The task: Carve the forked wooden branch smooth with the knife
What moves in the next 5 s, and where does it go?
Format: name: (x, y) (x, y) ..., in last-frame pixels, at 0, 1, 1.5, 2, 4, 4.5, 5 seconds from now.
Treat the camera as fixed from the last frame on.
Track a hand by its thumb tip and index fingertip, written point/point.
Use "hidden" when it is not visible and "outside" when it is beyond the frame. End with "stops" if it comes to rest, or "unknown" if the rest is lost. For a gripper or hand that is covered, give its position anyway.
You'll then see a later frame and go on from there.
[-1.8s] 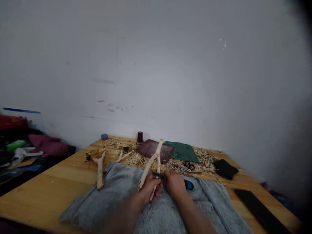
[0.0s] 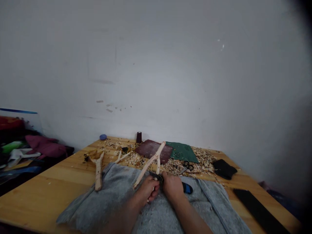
knife with blue and black handle: (161, 179) (162, 177) (163, 176) (171, 170) (161, 179) stops
left hand: (161, 182)/(156, 182) (160, 182)/(156, 181) (160, 182)/(157, 182) (162, 183)/(158, 181) (159, 183)/(156, 182) (158, 181)/(156, 180) (160, 179)/(158, 175)
right hand: (167, 178)/(164, 178) (170, 178)/(166, 178) (169, 177)/(166, 176) (177, 173)/(174, 171) (167, 179)/(163, 178) (170, 175)/(166, 173) (167, 179)/(164, 177)

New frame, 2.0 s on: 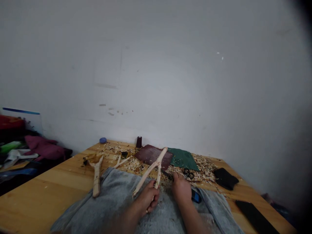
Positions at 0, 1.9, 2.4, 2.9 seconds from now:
knife with blue and black handle: (172, 177) (160, 186) stops
right hand: (177, 181)/(174, 179) (167, 187)/(163, 186) (170, 182)/(166, 181) (167, 187)/(164, 184)

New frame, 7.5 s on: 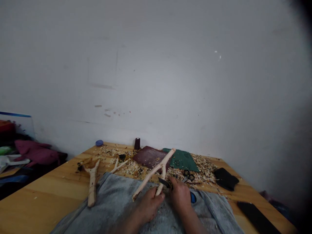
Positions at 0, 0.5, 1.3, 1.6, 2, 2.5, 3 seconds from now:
knife with blue and black handle: (169, 185) (169, 186) (166, 190) (165, 190) (165, 191) (163, 187) (164, 190)
right hand: (174, 189)/(168, 181) (174, 189)/(169, 185) (170, 190)/(166, 189) (170, 190)/(165, 190) (169, 191)/(165, 190) (172, 188)/(167, 185) (167, 191)/(164, 191)

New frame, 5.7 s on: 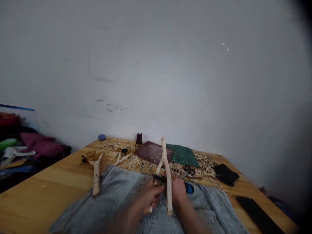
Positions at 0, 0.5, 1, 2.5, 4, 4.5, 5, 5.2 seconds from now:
long peeled forked branch: (164, 159) (167, 160) (165, 160) (165, 166) (165, 164) (165, 167) (162, 158) (164, 158)
knife with blue and black handle: (163, 180) (164, 184) (164, 180) (170, 178) (161, 185) (159, 187) (162, 184) (164, 184)
left hand: (166, 185)/(159, 186) (167, 188)/(161, 186) (167, 185)/(159, 186) (164, 184)/(158, 189) (164, 190)/(158, 192) (165, 187)/(158, 194) (162, 190)/(159, 184) (160, 190)/(159, 182)
right hand: (170, 180)/(167, 178) (166, 185)/(164, 184) (171, 181)/(167, 180) (173, 179)/(168, 174) (166, 184)/(160, 176) (164, 185)/(160, 180) (168, 184)/(164, 184) (169, 183)/(165, 184)

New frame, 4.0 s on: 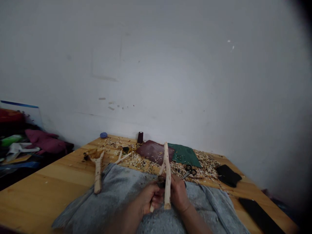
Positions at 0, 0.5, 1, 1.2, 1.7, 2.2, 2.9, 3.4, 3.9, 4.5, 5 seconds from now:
long peeled forked branch: (167, 163) (166, 166) (163, 157) (166, 157) stops
left hand: (165, 190)/(159, 191) (166, 187)/(159, 193) (163, 190)/(160, 183) (162, 189)/(160, 181) (162, 191)/(160, 183) (161, 190)/(158, 184) stops
right hand: (168, 184)/(161, 175) (165, 184)/(161, 179) (169, 183)/(165, 183) (170, 183)/(166, 183) (173, 182)/(168, 181) (169, 184)/(166, 185) (169, 181)/(166, 181) (169, 182)/(166, 181) (167, 183)/(166, 184) (169, 181)/(166, 180) (168, 182)/(164, 180)

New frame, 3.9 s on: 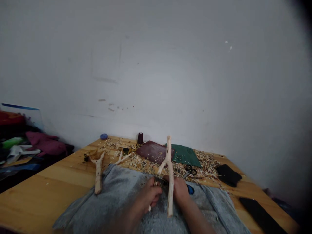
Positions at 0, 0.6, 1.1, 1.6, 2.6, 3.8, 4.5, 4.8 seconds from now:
long peeled forked branch: (169, 159) (166, 158) (168, 159) (158, 152) (156, 151) (152, 190) stops
knife with blue and black handle: (166, 183) (165, 180) (165, 182) (171, 176) (176, 176) (179, 175) (172, 177) (171, 175)
left hand: (162, 191)/(159, 186) (162, 192)/(158, 186) (162, 192)/(159, 186) (158, 180)/(152, 181) (165, 182)/(162, 178) (161, 183)/(161, 175) (163, 184)/(161, 177) (163, 184)/(160, 177)
right hand: (168, 183)/(166, 185) (169, 181)/(166, 180) (168, 182)/(164, 181) (178, 178)/(173, 176) (174, 176)/(172, 169) (176, 175)/(176, 167) (170, 179)/(170, 180) (169, 178)/(167, 180)

